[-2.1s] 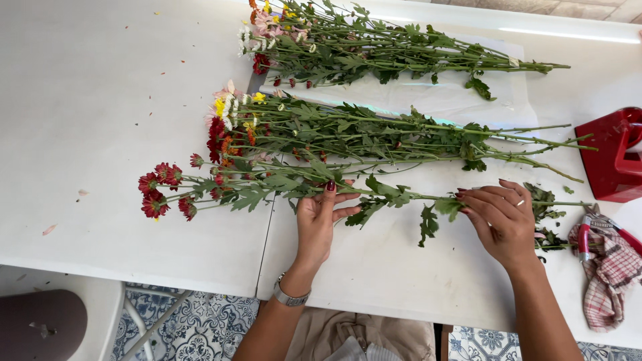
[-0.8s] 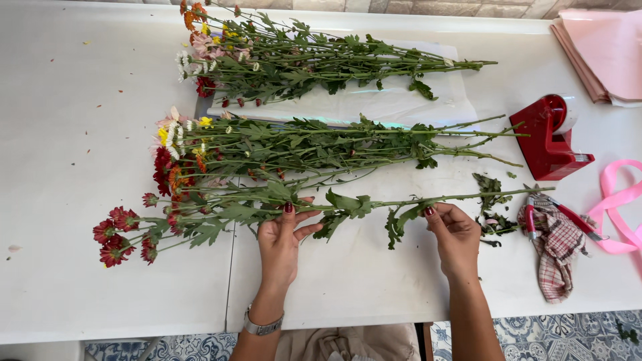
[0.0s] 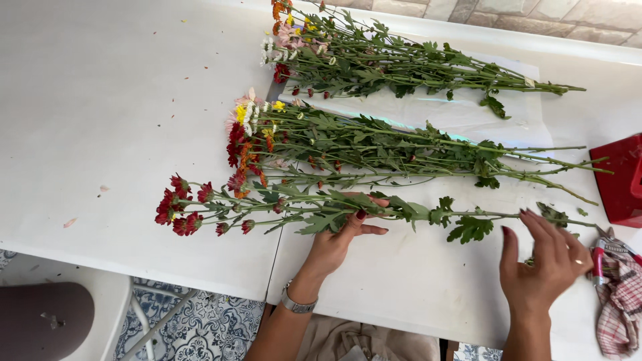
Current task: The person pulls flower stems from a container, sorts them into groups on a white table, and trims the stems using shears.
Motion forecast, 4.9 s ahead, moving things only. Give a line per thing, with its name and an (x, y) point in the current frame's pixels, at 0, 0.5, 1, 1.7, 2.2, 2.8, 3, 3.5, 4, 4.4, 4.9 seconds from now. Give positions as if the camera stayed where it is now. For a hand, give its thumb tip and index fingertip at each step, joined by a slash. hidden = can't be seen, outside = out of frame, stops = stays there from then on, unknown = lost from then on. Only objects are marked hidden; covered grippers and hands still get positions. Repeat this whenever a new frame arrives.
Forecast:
stem of small red chrysanthemums: (371, 209) (350, 190) (307, 189) (367, 202) (368, 194) (367, 190) (362, 190) (346, 178) (378, 38) (395, 29) (309, 78)
red and white checkered cloth: (620, 296) (620, 296) (620, 296) (616, 299) (598, 288) (588, 285) (586, 285) (596, 280) (605, 279) stops
left hand: (359, 211)/(375, 201) (351, 231)/(358, 179) (305, 187)/(305, 183) (386, 204)/(383, 206) (390, 199)/(384, 199) (389, 195)/(382, 198) (387, 195)/(382, 198) (355, 176)/(359, 177) (386, 40)/(378, 36) (323, 126)/(324, 112) (330, 156)/(330, 139)
right hand: (524, 223)/(531, 221) (475, 212)/(475, 207) (477, 232)/(482, 219) (630, 317)/outside (583, 308)/(588, 286) (580, 302)/(579, 295) (586, 302)/(583, 296) (594, 297)/(587, 284) (480, 60)/(481, 53) (522, 51)/(515, 47) (451, 93)/(440, 92)

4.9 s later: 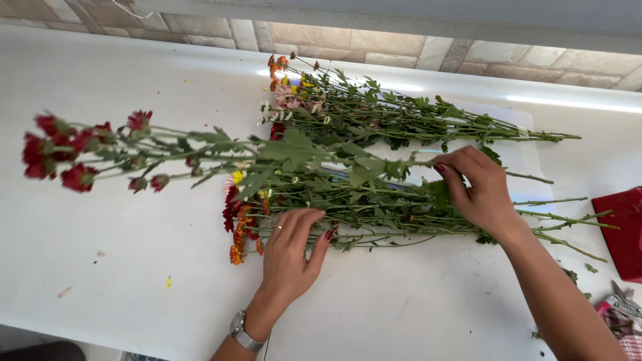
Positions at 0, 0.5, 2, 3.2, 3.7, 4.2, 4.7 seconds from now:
stem of small red chrysanthemums: (301, 157) (344, 144) (380, 178) stops
stem of white chrysanthemums: hidden hidden hidden (397, 295) (361, 276) (341, 269) (365, 265)
bunch of mixed chrysanthemums: (386, 209) (392, 214) (397, 241) stops
left hand: (325, 231)/(325, 213) (380, 242)/(380, 194) (382, 226)/(389, 217) (269, 270)/(206, 273) (316, 299)/(296, 260) (312, 286)/(307, 295) (350, 269)/(336, 295)
right hand: (445, 164)/(433, 162) (439, 149)/(435, 147) (472, 237)/(471, 233) (537, 322)/(553, 333) (515, 307)/(526, 310) (511, 297)/(512, 293) (472, 275)/(472, 264)

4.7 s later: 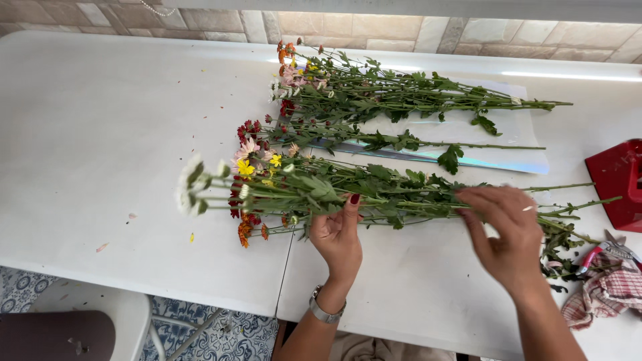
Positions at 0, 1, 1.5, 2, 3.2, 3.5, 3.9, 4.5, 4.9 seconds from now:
stem of white chrysanthemums: (366, 200) (381, 201) (374, 191) (367, 195) (366, 197) (370, 199) (370, 196) (377, 199) (365, 195)
left hand: (353, 204)/(341, 228) (359, 203)/(352, 199) (344, 190)/(334, 204) (346, 193)/(335, 187) (340, 200)/(338, 193) (347, 199)/(346, 196) (347, 209)/(352, 205) (301, 217)/(301, 210) (306, 211)/(308, 204)
right hand: (462, 203)/(461, 190) (312, 164)/(309, 169) (519, 267)/(524, 265) (350, 212)/(335, 208) (418, 237)/(405, 239) (550, 256)/(519, 228) (309, 199)/(300, 191) (300, 190)/(306, 191) (303, 180)/(306, 182)

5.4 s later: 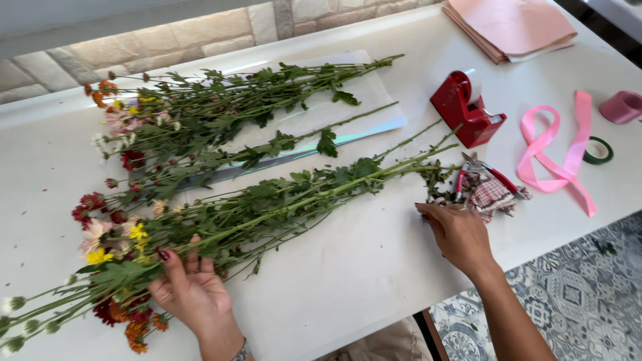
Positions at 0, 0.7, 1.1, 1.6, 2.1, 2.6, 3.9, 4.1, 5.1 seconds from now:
stem of white chrysanthemums: (241, 229) (272, 227) (268, 211) (266, 212) (259, 215) (252, 209) (229, 148) (229, 154) (229, 154)
red and white checkered cloth: (492, 196) (482, 202) (474, 206) (478, 206) (483, 207) (477, 207) stops
left hand: (172, 253)/(170, 272) (199, 232)/(189, 249) (221, 209)/(211, 231) (216, 208)/(207, 230) (196, 209)/(187, 229) (146, 219)/(140, 229) (238, 175)/(229, 156) (237, 176)/(231, 159) (212, 262)/(178, 231)
right hand: (438, 218)/(421, 206) (517, 190)/(510, 188) (475, 209)/(465, 192) (465, 205)/(464, 194) (466, 212)/(465, 200) (472, 188)/(467, 178) (306, 143)/(295, 137) (319, 195)/(313, 190) (313, 171)/(314, 169)

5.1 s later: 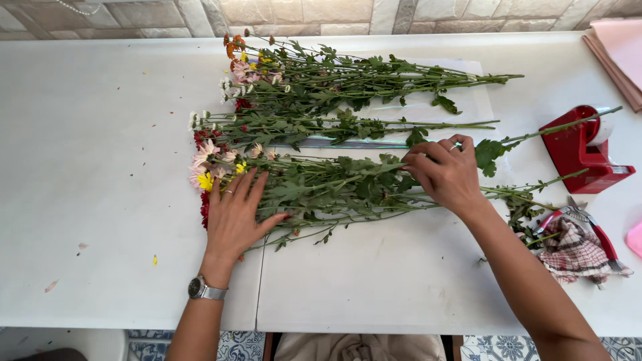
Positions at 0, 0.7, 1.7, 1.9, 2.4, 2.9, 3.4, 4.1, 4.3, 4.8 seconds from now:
leafy stem of dark red chrysanthemums: (401, 166) (404, 139) (397, 141) (393, 138) (325, 143) (337, 174) (332, 177) (318, 177) (308, 173) (305, 185)
left hand: (287, 214)/(268, 177) (217, 189)/(132, 156) (254, 192)/(270, 183) (245, 199)/(240, 202) (292, 211)/(302, 180) (270, 164)/(284, 149) (287, 176)/(293, 159) (270, 174)/(276, 155) (234, 175)/(240, 158) (220, 175)/(225, 159)
right hand: (405, 162)/(406, 161) (468, 132)/(468, 128) (429, 142)/(429, 140) (430, 143)/(428, 139) (416, 147)/(419, 142) (382, 173)/(384, 175) (338, 185)/(336, 171) (348, 181)/(338, 171) (416, 177)/(413, 165) (481, 194)/(474, 185)

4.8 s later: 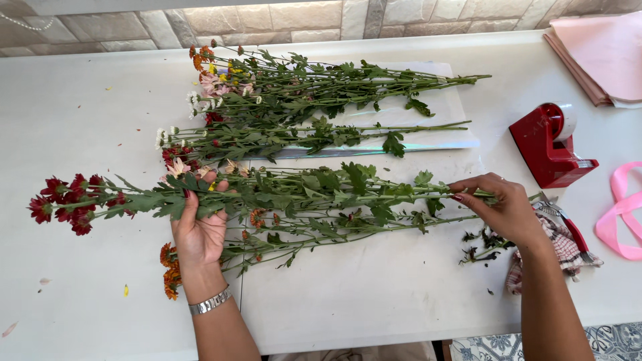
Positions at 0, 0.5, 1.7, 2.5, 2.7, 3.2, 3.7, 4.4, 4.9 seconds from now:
leafy stem of dark red chrysanthemums: (281, 199) (264, 202) (288, 207) (302, 208) (303, 206) (305, 195) (305, 197) (311, 119) (302, 131)
red and white checkered cloth: (557, 249) (557, 249) (557, 249) (551, 258) (548, 262) (539, 265) (534, 263) (548, 256) (548, 256)
left hand: (190, 194)/(195, 177) (181, 199)/(187, 184) (161, 204)/(163, 191) (241, 184)/(244, 174) (250, 183)/(251, 169) (246, 173)/(258, 166) (247, 175)/(252, 168) (215, 118)/(216, 107) (261, 173)/(253, 145)
right hand: (457, 197)/(450, 188) (448, 194)/(443, 196) (522, 190)/(524, 184) (592, 263)/(592, 254) (554, 267)/(539, 255) (536, 265)/(532, 257) (534, 265)/(537, 263) (377, 137)/(373, 108) (342, 132)/(334, 128)

